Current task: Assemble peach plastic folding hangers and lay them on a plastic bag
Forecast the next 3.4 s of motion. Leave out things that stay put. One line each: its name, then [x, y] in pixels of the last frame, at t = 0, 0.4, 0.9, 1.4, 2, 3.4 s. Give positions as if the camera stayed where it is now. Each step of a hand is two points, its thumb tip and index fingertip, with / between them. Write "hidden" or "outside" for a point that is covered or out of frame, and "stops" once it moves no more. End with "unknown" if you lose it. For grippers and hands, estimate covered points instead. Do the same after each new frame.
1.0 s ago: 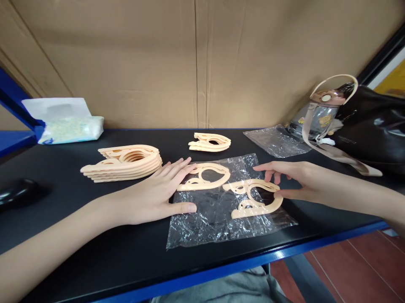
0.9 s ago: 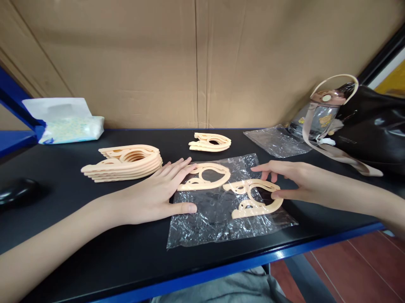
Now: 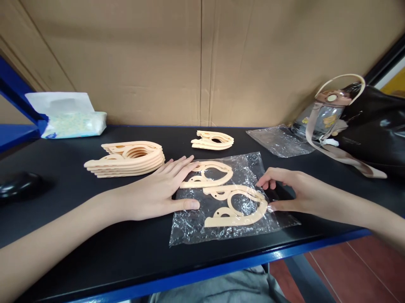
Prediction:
peach plastic folding hanger: [237, 206] [217, 209] [213, 209] stops
peach plastic folding hanger: [215, 137] [215, 137] [215, 137] [214, 137] [223, 131] [264, 168]
right hand: [266, 208]/[260, 191] [250, 210]/[258, 202] [254, 202]/[267, 195] [219, 151]/[216, 130] [225, 144]/[223, 121] [274, 184]/[260, 154]

